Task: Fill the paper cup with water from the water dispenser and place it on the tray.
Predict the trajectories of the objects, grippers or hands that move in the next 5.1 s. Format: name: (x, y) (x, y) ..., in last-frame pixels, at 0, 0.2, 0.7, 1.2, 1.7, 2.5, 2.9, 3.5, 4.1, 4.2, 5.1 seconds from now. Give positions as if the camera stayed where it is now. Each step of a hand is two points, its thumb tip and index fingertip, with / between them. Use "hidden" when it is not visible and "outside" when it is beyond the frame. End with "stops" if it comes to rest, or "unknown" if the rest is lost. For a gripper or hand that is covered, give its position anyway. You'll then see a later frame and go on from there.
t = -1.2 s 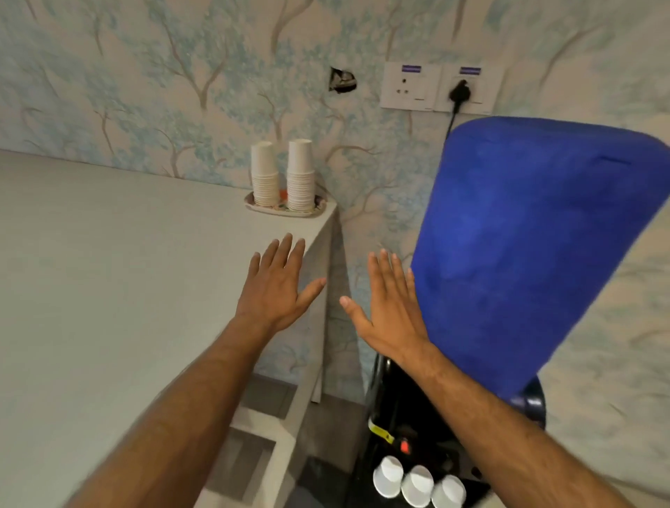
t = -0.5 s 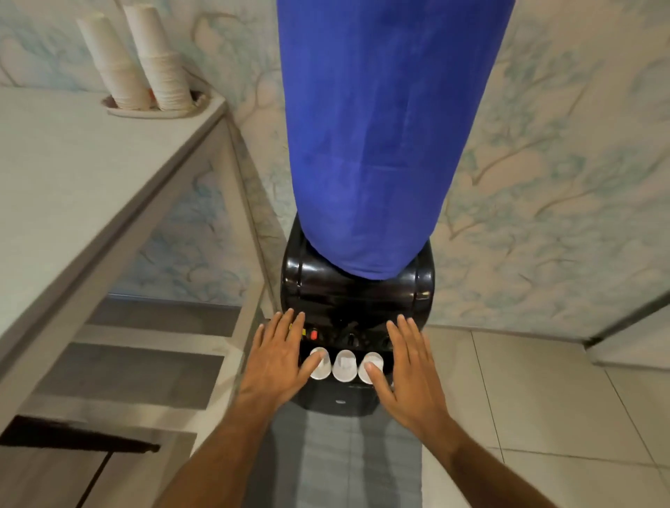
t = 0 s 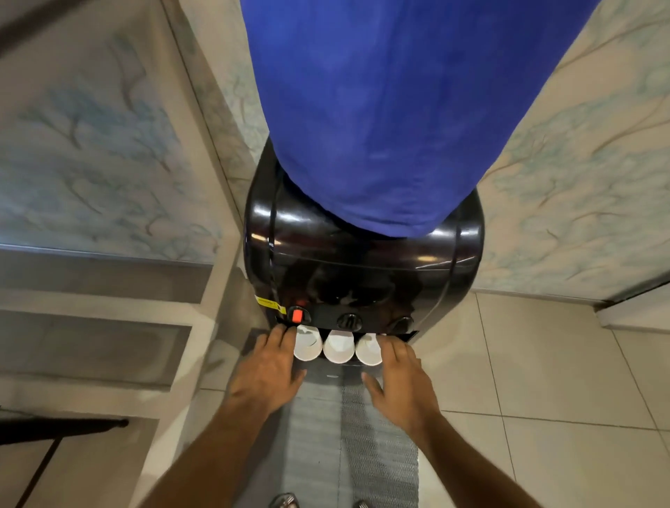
white paper cup: (307, 344) (307, 344) (312, 347) (303, 377) (335, 409) (325, 402) (319, 401) (296, 385) (302, 384) (309, 382) (345, 330)
white paper cup: (368, 350) (368, 350) (363, 349) (390, 389) (369, 376) (356, 396) (330, 392) (301, 377) (308, 376) (315, 375) (358, 322)
white paper cup: (338, 347) (338, 347) (338, 347) (338, 347) (338, 347) (338, 347) (338, 347) (329, 354) (374, 381) (384, 374) (368, 301)
left hand: (306, 365)/(295, 323) (315, 354)/(304, 319) (315, 350)/(304, 326) (298, 395)/(286, 376) (325, 418)/(332, 396) (318, 414)/(325, 384) (305, 405)/(315, 386) (272, 396)/(283, 381) (272, 396)/(286, 377) (276, 395)/(292, 374) (300, 354)/(337, 314)
right hand: (364, 373)/(377, 338) (364, 362)/(376, 337) (363, 360)/(373, 335) (395, 410)/(413, 398) (354, 421)/(365, 381) (340, 423)/(381, 362) (323, 428)/(328, 375) (344, 366)/(319, 334) (362, 422)/(372, 371) (357, 431)/(374, 365) (334, 410)/(428, 211)

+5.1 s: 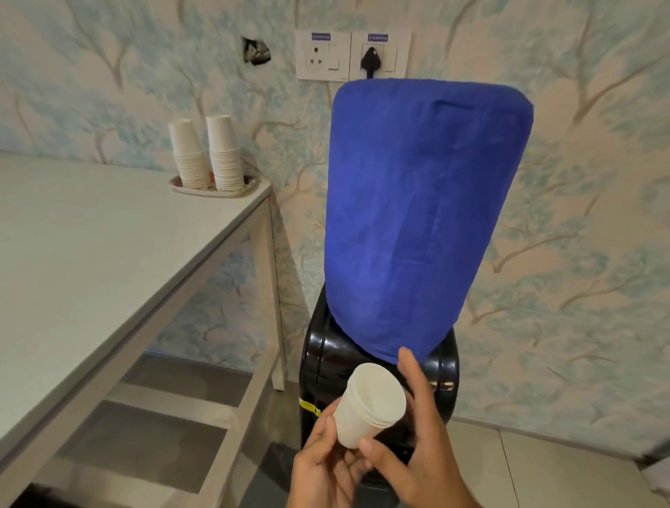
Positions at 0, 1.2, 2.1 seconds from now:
white paper cup: (363, 413) (240, 188) (175, 96)
white paper cup: (370, 403) (211, 187) (174, 112)
white paper cup: (375, 396) (211, 191) (179, 121)
left hand: (340, 423)/(359, 405) (213, 196)/(220, 199) (206, 200)/(186, 193)
right hand: (357, 441)/(399, 355) (230, 198)/(263, 181) (159, 87)/(182, 71)

